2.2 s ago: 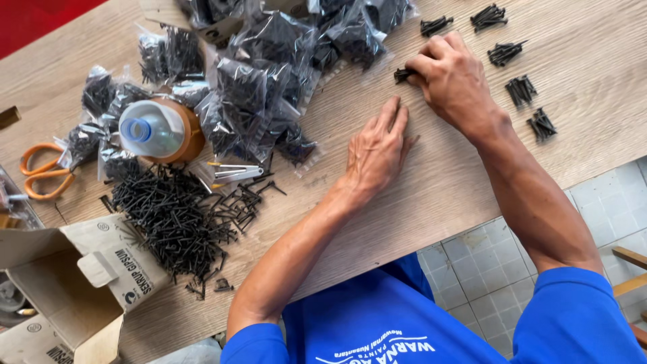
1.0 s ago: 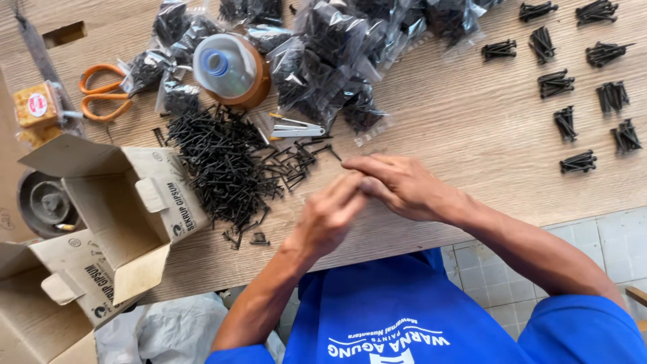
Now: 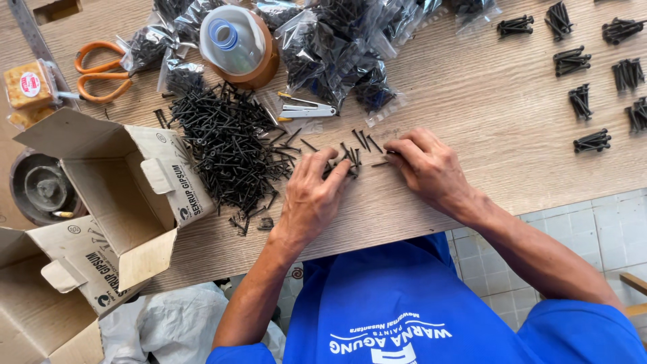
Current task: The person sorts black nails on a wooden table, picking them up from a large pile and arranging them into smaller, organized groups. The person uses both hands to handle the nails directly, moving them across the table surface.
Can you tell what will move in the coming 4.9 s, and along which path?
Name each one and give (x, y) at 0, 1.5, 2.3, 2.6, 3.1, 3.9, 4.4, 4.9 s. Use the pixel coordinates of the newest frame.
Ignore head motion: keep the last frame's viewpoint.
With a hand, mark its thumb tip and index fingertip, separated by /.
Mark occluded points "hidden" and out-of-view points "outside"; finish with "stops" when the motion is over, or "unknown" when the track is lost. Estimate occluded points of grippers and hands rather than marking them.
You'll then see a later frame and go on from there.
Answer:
bundle of black nails: (390, 154) (373, 137) (384, 168) (376, 174) (385, 167) (403, 161) stops
left hand: (349, 174)/(348, 162) (356, 160)/(362, 139) (379, 201)/(384, 187) (365, 199)/(374, 183) (360, 202)/(369, 185) (329, 188)/(333, 180) (324, 172)/(323, 170) (345, 167)/(342, 161)
right hand: (387, 155)/(386, 146) (367, 146)/(365, 124) (390, 174)/(386, 169) (375, 182)/(375, 173) (395, 169)/(386, 165) (403, 167)/(399, 154) (355, 153)/(361, 153) (388, 137)/(395, 127)

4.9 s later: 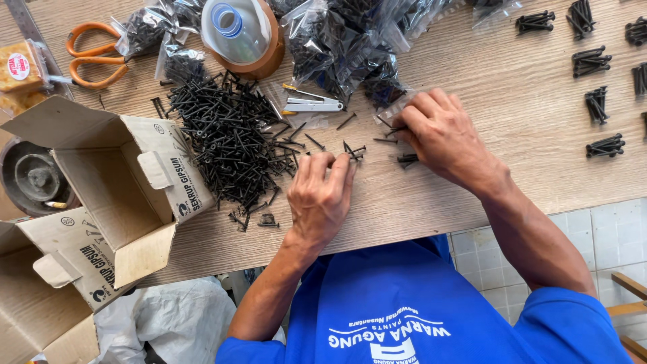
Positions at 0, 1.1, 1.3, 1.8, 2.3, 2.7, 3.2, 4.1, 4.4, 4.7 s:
left hand: (351, 165)/(347, 159) (375, 135)/(380, 138) (370, 137)/(376, 138) (375, 136)/(379, 140) (393, 123)/(395, 131) (381, 127)/(378, 118) (336, 123)/(335, 125) (387, 121)/(385, 122) (356, 133)/(356, 132) (338, 156)/(340, 153)
right hand: (395, 135)/(403, 125) (406, 125)/(405, 119) (408, 125)/(411, 124) (413, 121)/(424, 119) (410, 124)/(411, 121) (403, 136)/(404, 123) (405, 134)/(405, 127) (406, 132)/(405, 115) (408, 139)/(406, 115) (405, 135)/(403, 124)

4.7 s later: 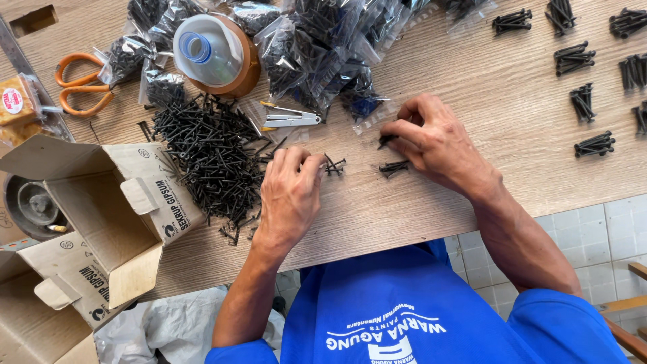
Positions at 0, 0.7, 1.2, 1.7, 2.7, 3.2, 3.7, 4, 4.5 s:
bundle of black nails: (389, 139) (397, 128) (348, 144) (340, 156) (342, 142) (350, 142) (350, 145) (351, 144) (347, 147)
left hand: (320, 167)/(322, 164) (290, 175)/(300, 164) (331, 179)/(319, 179) (335, 179)/(328, 181) (300, 151)/(303, 158) (333, 161)/(329, 163) (331, 159)/(334, 165) (331, 161)/(333, 164) (329, 158)/(333, 148)
right hand: (387, 142)/(385, 130) (392, 131)/(394, 121) (348, 149)/(353, 139) (339, 164)/(345, 151) (338, 150)/(351, 136) (353, 162)/(351, 136) (352, 154)/(350, 139) (354, 151)/(349, 136) (359, 153)/(348, 137)

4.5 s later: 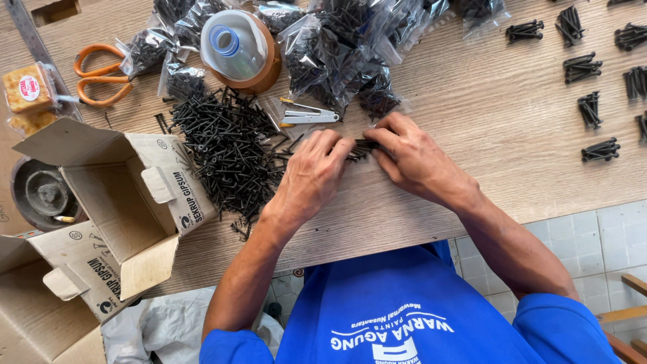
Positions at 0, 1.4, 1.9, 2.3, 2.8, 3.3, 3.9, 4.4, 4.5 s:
bundle of black nails: (364, 147) (396, 136) (515, 82) (530, 76) stops
left hand: (345, 157)/(351, 147) (389, 143)/(399, 127) (463, 129)/(459, 122) (489, 114)/(511, 87) (483, 114)/(510, 87) (483, 114)/(511, 88) (485, 111)/(508, 90) (475, 112)/(499, 90) (473, 112)/(498, 90)
right hand: (374, 153)/(365, 137) (404, 142)/(405, 135) (506, 83)/(521, 78) (523, 76)/(535, 69) (556, 68)/(545, 67) (550, 76)/(539, 72) (563, 64)/(554, 60) (569, 64)/(559, 60) (569, 65)/(560, 58)

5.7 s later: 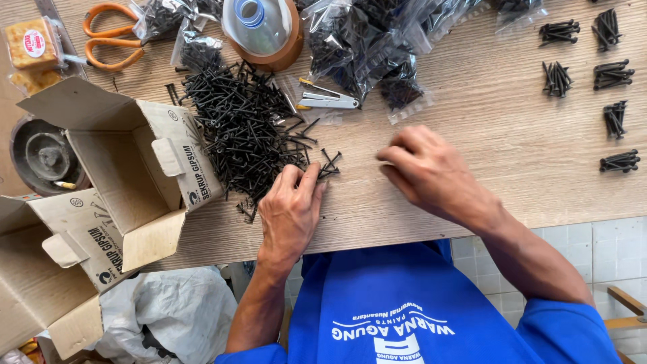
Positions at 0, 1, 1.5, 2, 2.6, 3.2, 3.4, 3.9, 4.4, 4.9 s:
bundle of black nails: hidden (411, 163) (411, 163) (419, 168) (547, 124) (560, 120) (558, 120) (555, 120) (559, 116) (563, 117)
left hand: (323, 180)/(318, 165) (326, 187)/(327, 177) (359, 214)/(363, 197) (407, 183)/(412, 159) (496, 167)/(514, 147) (514, 163)/(531, 144) (517, 159)/(535, 142) (524, 159)/(541, 143) (520, 166)/(533, 146) (463, 187)/(476, 165)
right hand: (384, 168)/(383, 159) (339, 165)/(341, 168) (388, 202)/(380, 201) (421, 176)/(419, 172) (552, 129)/(547, 124) (568, 123)/(556, 114) (569, 121)/(554, 115) (553, 133)/(552, 116) (561, 124)/(560, 113) (488, 162)/(482, 155)

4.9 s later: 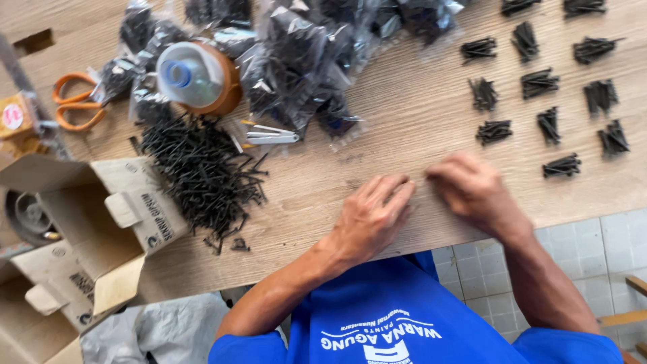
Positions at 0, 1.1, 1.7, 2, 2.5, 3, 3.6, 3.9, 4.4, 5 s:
small bunch of black nails: hidden (322, 172) (337, 172) (338, 174) (342, 192) (356, 208) (356, 211) (347, 217) (339, 220) (333, 222)
left hand: (410, 206)/(416, 185) (289, 207)/(286, 191) (324, 193)/(317, 176) (328, 189)/(314, 162) (336, 207)/(331, 190) (342, 210)/(349, 207) (343, 211)/(351, 204) (328, 221)/(344, 214) (322, 224)/(332, 219) (311, 205)/(301, 189)
right hand: (434, 178)/(426, 173) (325, 194)/(317, 185) (340, 184)/(340, 163) (338, 179)/(341, 163) (348, 196)/(349, 188) (360, 187)/(357, 182) (355, 173)/(348, 162) (331, 165)/(324, 162) (328, 171)/(326, 169) (297, 175)/(292, 173)

